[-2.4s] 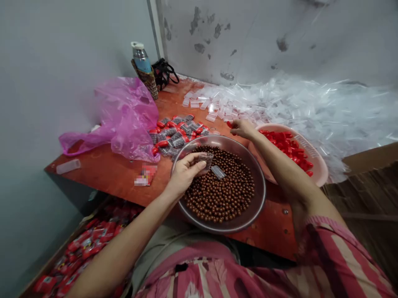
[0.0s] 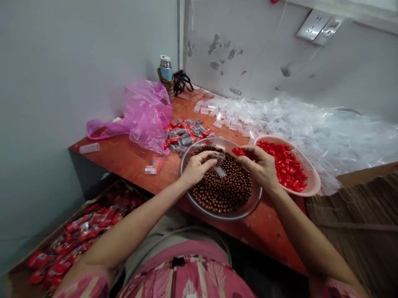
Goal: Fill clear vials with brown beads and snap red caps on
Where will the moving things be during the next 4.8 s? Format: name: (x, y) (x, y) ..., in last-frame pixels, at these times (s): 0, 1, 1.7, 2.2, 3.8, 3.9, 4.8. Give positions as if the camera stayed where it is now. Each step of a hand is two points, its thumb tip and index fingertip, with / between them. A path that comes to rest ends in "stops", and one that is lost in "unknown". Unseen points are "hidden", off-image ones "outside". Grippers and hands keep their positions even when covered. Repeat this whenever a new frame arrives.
red flip cap: (238, 151) (222, 158) (217, 158) (226, 160) hidden hidden hidden
clear plastic vial: (220, 172) (220, 172) (220, 172) (220, 172) hidden hidden (212, 162)
left hand: (218, 160)/(220, 154) (219, 166)/(225, 158) (215, 162)/(220, 156) (218, 164)/(222, 157) (210, 158)/(213, 152) (210, 158)/(212, 152) (205, 157)/(208, 149)
right hand: (236, 158)/(236, 152) (225, 162)/(218, 154) (219, 161)/(215, 151) (238, 155)/(231, 152) (221, 174)/(218, 175) unknown

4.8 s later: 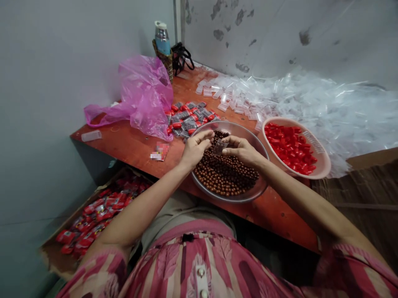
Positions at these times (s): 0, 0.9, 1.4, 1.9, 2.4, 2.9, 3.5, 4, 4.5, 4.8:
clear plastic vial: (220, 147) (226, 140) (231, 143) (226, 140) (224, 143) (223, 146) (230, 145) (227, 145) (225, 147) (225, 148)
red flip cap: hidden hidden hidden hidden (237, 127) (232, 141) (242, 133) (231, 135) (228, 139) (227, 141)
left hand: (213, 141)/(215, 133) (229, 147)/(231, 140) (231, 145)/(231, 140) (219, 128)/(226, 137) (229, 145)/(229, 139) (230, 148)/(233, 143) (230, 147)/(231, 140) (229, 149)/(232, 143) (225, 149)/(231, 143) (225, 151)/(232, 148)
right hand: (221, 153)/(220, 146) (244, 149)/(242, 130) (283, 151)/(278, 150) unknown

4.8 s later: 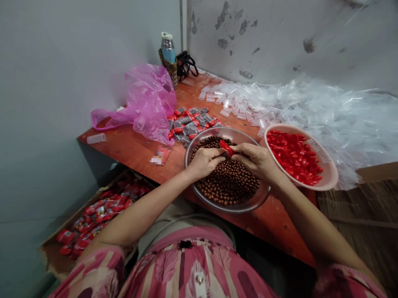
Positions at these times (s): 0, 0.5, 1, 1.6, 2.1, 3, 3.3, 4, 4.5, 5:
clear plastic vial: hidden hidden hidden hidden hidden hidden hidden (228, 150) (224, 153) (220, 157)
left hand: (224, 158)/(232, 155) (226, 153)/(229, 146) (224, 154)/(227, 148) (200, 120)/(198, 109) (206, 132)/(209, 128) (214, 141)/(218, 136) (214, 145)/(218, 140) (225, 157)/(226, 148) (217, 149)/(217, 140) (214, 153)/(219, 141)
right hand: (234, 156)/(228, 150) (229, 159)/(233, 137) (220, 158)/(227, 137) (221, 125)/(225, 126) (225, 126)/(221, 122) (231, 154)/(230, 157) (219, 178)/(214, 179) (230, 156)/(230, 144) (224, 156)/(222, 157) (221, 164)/(221, 156)

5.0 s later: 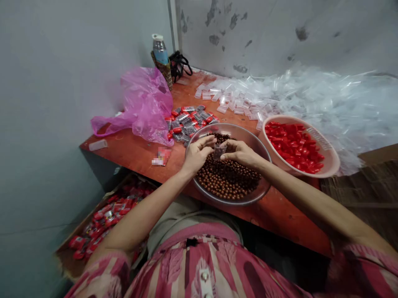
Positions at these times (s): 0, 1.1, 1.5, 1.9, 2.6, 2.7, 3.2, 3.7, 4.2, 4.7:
clear plastic vial: (219, 152) (227, 152) (227, 155) (227, 153) (226, 152) (227, 152) (227, 155) (226, 155) (224, 162) (227, 154)
red flip cap: hidden hidden hidden hidden hidden hidden hidden (231, 149) (226, 156) (231, 148)
left hand: (213, 149)/(217, 137) (224, 156)/(229, 148) (227, 161)/(231, 153) (230, 157)/(229, 150) (228, 155)/(228, 149) (228, 156)/(228, 150) (230, 157)/(230, 151) (228, 157)/(233, 154) (218, 161)/(224, 164) (225, 154)/(228, 152)
right hand: (220, 160)/(220, 151) (236, 168)/(238, 170) (236, 149)/(233, 146) (271, 136)/(267, 133) (280, 138)/(277, 140) (279, 140)/(278, 139) (287, 137)/(287, 130) (236, 156)/(233, 152) (233, 159)/(234, 161) (237, 150)/(224, 141)

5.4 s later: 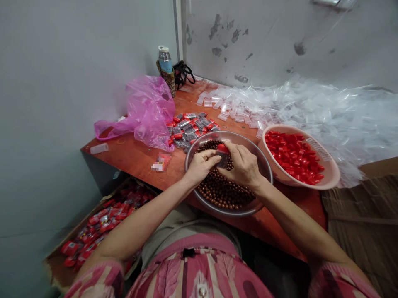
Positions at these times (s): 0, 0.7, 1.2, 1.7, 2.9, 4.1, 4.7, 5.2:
clear plastic vial: (223, 159) (196, 120) hidden hidden hidden hidden hidden hidden
red flip cap: (223, 148) (196, 113) hidden hidden hidden hidden hidden hidden
clear plastic vial: hidden hidden hidden hidden (230, 164) (219, 156) (226, 160) (226, 165)
red flip cap: hidden hidden hidden hidden hidden hidden (246, 152) (232, 160)
left hand: (224, 158)/(225, 154) (203, 117)/(200, 116) (210, 147)/(210, 139) (206, 145)/(209, 139) (229, 166)/(233, 161) (220, 150)/(221, 153) (227, 159)/(229, 157) (227, 166)/(232, 160)
right hand: (220, 163)/(222, 142) (236, 124)/(234, 122) unknown

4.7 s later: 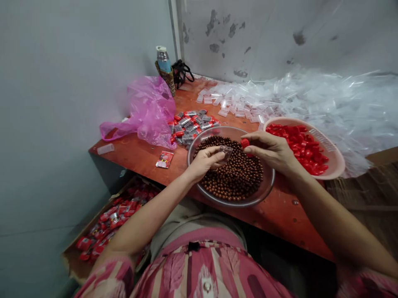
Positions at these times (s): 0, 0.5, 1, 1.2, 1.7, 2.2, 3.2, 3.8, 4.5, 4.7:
red flip cap: (245, 143) (232, 152) (242, 152) (234, 158) (248, 152) (244, 152) (243, 152) (237, 144) (226, 150) (225, 153)
left hand: (226, 151)/(229, 150) (227, 159)/(232, 152) (228, 164)/(232, 151) (229, 162)/(231, 154) (226, 154)/(227, 147) (225, 156)/(226, 149) (224, 153)/(224, 146) (222, 159)/(226, 145) stops
right hand: (244, 150)/(241, 141) (233, 157)/(233, 150) (243, 158)/(238, 150) (237, 164)/(230, 157) (246, 158)/(244, 150) (243, 157)/(241, 150) (241, 158)/(240, 151) (236, 151)/(235, 141) (226, 158)/(225, 149) (225, 160)/(228, 155)

